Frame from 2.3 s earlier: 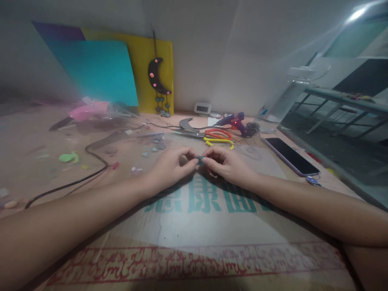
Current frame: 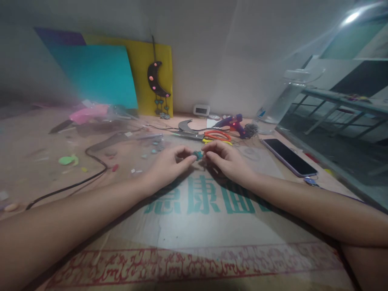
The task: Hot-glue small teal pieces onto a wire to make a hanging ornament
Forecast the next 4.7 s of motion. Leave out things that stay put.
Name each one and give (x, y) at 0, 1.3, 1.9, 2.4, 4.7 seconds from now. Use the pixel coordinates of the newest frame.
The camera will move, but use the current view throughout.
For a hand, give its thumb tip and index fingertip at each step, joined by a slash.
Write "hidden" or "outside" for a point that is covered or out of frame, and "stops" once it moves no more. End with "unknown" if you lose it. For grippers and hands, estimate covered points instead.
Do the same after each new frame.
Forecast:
right hand: (206, 153)/(204, 153) (211, 161)/(202, 154) (213, 163)/(206, 155) (212, 162)/(211, 159) unknown

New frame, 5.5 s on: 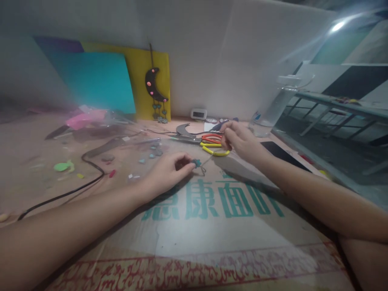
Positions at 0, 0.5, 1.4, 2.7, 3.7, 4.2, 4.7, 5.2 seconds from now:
small teal star piece with string: (197, 163) (197, 164) (198, 165) (186, 148) stops
dark blue hot glue gun: (223, 124) (223, 124) (242, 110) (219, 151) stops
left hand: (194, 165)/(193, 168) (194, 166)/(192, 168) (195, 166)/(192, 169) (185, 150)/(184, 152) stops
right hand: (224, 130)/(223, 133) (246, 123)/(247, 128) (237, 124)/(241, 115) (211, 157)/(215, 157) stops

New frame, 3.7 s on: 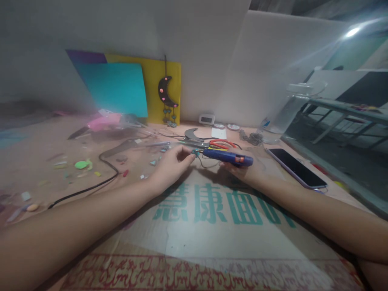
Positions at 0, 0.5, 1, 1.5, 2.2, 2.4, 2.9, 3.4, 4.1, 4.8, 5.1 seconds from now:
right hand: (218, 163)/(221, 162) (218, 162)/(221, 161) (219, 161)/(222, 160) (218, 160)/(224, 161) (219, 162)/(223, 159) (220, 163)/(225, 161) (220, 162)/(229, 163) stops

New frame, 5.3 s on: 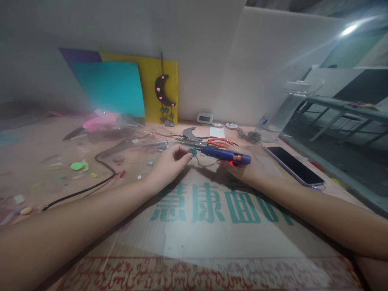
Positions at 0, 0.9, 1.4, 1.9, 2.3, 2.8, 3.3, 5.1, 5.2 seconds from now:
dark blue hot glue gun: (228, 156) (227, 156) (227, 156) (227, 157) (227, 157) (227, 157) (227, 158) hidden (237, 129)

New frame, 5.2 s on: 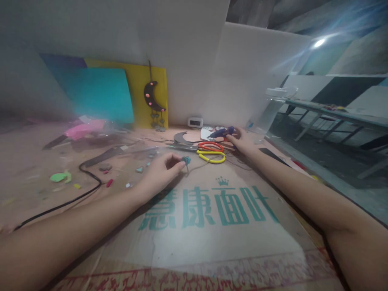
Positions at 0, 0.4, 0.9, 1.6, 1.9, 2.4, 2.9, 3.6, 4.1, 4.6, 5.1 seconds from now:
small teal star piece with string: (187, 161) (188, 160) (189, 160) (192, 168) (191, 170) (190, 168) (191, 165) (192, 167) (192, 166) (193, 169) (193, 171)
left hand: (186, 163)/(182, 165) (185, 161)/(185, 164) (188, 164)/(184, 166) (190, 166)/(189, 171) (189, 168)/(188, 172) (184, 156)/(188, 166) (190, 167)/(187, 171) (190, 170)/(187, 172) (190, 169)/(186, 172) (192, 171)/(192, 172) (192, 169)/(190, 175)
right hand: (227, 135)/(231, 128) (214, 137)/(214, 129) (193, 168)/(192, 157) (192, 168)/(195, 173) (191, 170)/(194, 174) (192, 169)/(194, 174) (194, 171)/(194, 162) (199, 170)/(199, 172) (201, 170)/(199, 172) (197, 174)/(196, 179) (196, 178)/(195, 182)

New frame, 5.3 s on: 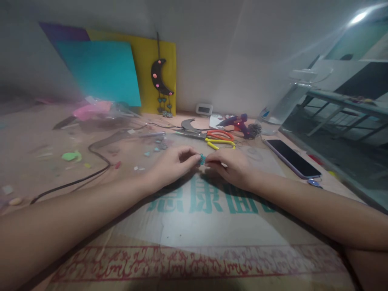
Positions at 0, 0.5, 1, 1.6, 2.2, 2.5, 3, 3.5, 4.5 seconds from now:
left hand: (201, 157)/(200, 163) (204, 164)/(205, 167) (205, 165)/(204, 168) (202, 164)/(202, 169) (199, 158)/(201, 162) stops
right hand: (208, 163)/(205, 165) (208, 157)/(207, 160) (207, 157)/(207, 161) (207, 159)/(205, 161) (210, 157)/(205, 155) (207, 161)/(207, 161) (207, 163)/(206, 156) (205, 165)/(206, 159) (207, 159)/(207, 153)

